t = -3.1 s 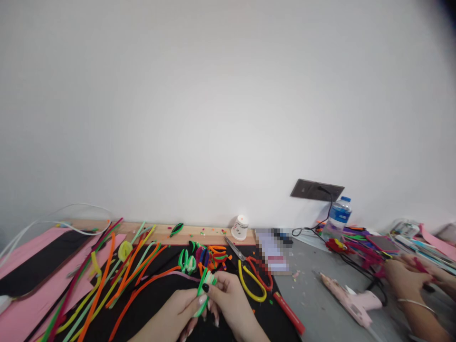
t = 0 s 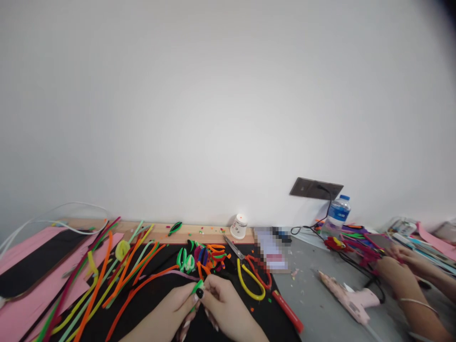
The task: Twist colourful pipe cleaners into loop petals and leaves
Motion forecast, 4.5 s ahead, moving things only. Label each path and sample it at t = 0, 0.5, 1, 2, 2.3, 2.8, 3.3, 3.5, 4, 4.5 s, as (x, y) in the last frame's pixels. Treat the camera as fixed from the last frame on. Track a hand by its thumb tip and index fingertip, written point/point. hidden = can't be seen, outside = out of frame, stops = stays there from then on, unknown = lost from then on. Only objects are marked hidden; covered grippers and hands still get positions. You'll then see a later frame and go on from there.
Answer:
green and white pipe cleaner leaf: (197, 292) (195, 303) (196, 300) (200, 295) (200, 297) (199, 300) (199, 304) (198, 306) hidden hidden
left hand: (204, 288)/(198, 310) (208, 294)/(198, 318) (199, 300)/(197, 317) (191, 299)/(200, 308) (187, 303)/(196, 310) (205, 298)/(194, 319) (201, 305)/(193, 323) (207, 290)/(198, 314) (190, 301)/(200, 307) (195, 296)/(202, 308)
right hand: (200, 289)/(206, 301) (201, 289)/(209, 305) (200, 290)/(203, 311) (205, 282)/(209, 301) (204, 289)/(210, 300) (205, 288)/(212, 305) (204, 298)/(208, 313) (209, 280)/(214, 298) (208, 290)/(211, 300) (209, 287)/(213, 297)

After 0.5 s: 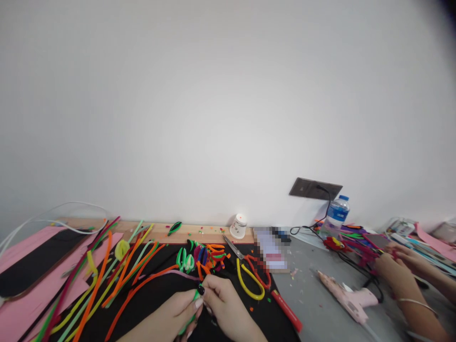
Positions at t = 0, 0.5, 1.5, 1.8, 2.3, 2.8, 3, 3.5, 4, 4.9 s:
left hand: (208, 293)/(197, 317) (199, 299)/(196, 317) (191, 298)/(199, 308) (186, 302)/(195, 310) (205, 298)/(194, 318) (201, 304)/(193, 323) (206, 290)/(197, 313) (190, 300)/(199, 307) (194, 295)/(201, 307) (199, 310)/(188, 327)
right hand: (201, 289)/(208, 305) (199, 289)/(203, 311) (204, 282)/(209, 301) (204, 288)/(209, 299) (205, 288)/(212, 305) (204, 297)/(208, 313) (208, 280)/(214, 297) (208, 289)/(211, 300) (209, 287)/(212, 297) (204, 301)/(203, 318)

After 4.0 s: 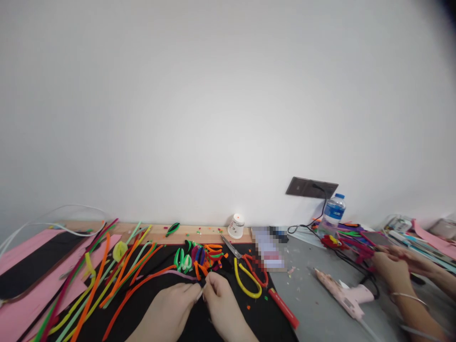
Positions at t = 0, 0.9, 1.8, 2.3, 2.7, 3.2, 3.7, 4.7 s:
green and white pipe cleaner leaf: hidden hidden hidden (187, 313) (188, 295) (191, 293) (192, 300) (195, 299)
left hand: (191, 294)/(198, 306) (194, 308)/(184, 325) (202, 289)/(194, 314) (201, 291)/(196, 312) (198, 275)/(201, 292) (205, 285)/(198, 298) (205, 286)/(198, 305) (204, 289)/(196, 308)
right hand: (206, 286)/(209, 295) (199, 299)/(198, 316) (206, 281)/(210, 297) (206, 284)/(210, 301) (219, 263)/(215, 282) (204, 280)/(209, 295) (204, 277)/(205, 298) (204, 284)/(207, 303)

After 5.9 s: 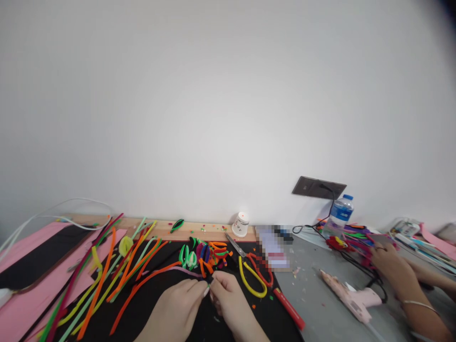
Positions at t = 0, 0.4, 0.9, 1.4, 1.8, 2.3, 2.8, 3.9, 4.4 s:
green and white pipe cleaner leaf: hidden (195, 306) (196, 299) (193, 288) (189, 285) (182, 268) (183, 263) stops
scissors with yellow and red handles: (249, 264) (249, 264) (249, 264) (248, 262) (246, 259) (218, 277) (211, 286) stops
left hand: (200, 293)/(208, 301) (211, 289)/(203, 310) (210, 283)/(208, 298) (203, 268)/(206, 277) (198, 267)/(200, 276) (186, 256)/(188, 266) (190, 262)/(190, 274) (192, 261)/(192, 276) (194, 265)/(193, 282)
right hand: (210, 282)/(216, 295) (210, 283)/(217, 302) (216, 273)/(217, 290) (258, 276)/(253, 260) (252, 268)/(252, 267) (217, 293)/(222, 284) (210, 301)/(220, 296) (208, 304)/(215, 292) (219, 296)/(222, 300)

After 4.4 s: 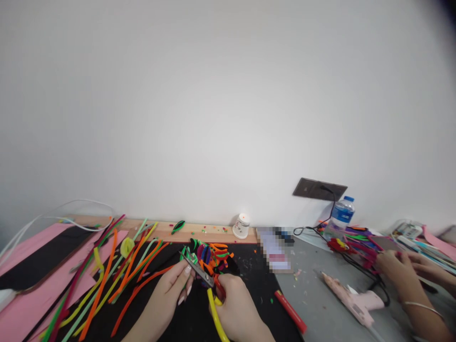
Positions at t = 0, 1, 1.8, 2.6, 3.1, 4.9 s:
green and white pipe cleaner leaf: (185, 265) (190, 278) (210, 284) (216, 291) (216, 288) (185, 259)
scissors with yellow and red handles: (213, 290) (247, 263) (248, 267) stops
left hand: (195, 266)/(194, 283) (191, 262)/(197, 259) (211, 283)/(201, 291) (216, 291)/(207, 314) (214, 288)/(205, 317) unknown
right hand: (220, 298)/(222, 302) (249, 269)/(248, 259) (219, 272)/(223, 291) (214, 279)/(218, 298) (216, 275)/(217, 295) (223, 271)/(228, 292)

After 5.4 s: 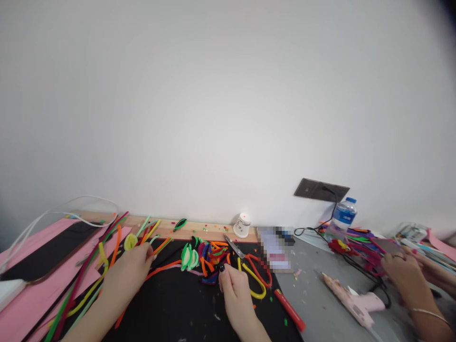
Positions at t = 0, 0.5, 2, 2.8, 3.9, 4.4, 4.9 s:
orange and green pipe cleaner pair: (146, 259) (150, 250) (196, 307) (195, 311) (200, 309) (201, 310) (202, 312)
left hand: (152, 254)/(150, 260) (155, 243)/(155, 245) (210, 282)/(204, 299) (206, 282)/(197, 299) (206, 288)/(196, 304) (212, 286)/(212, 308) (214, 295)/(210, 312)
right hand: (223, 267)/(227, 289) (224, 267)/(227, 290) (212, 270)/(215, 279) (212, 270)/(216, 281) (209, 272)/(213, 281) stops

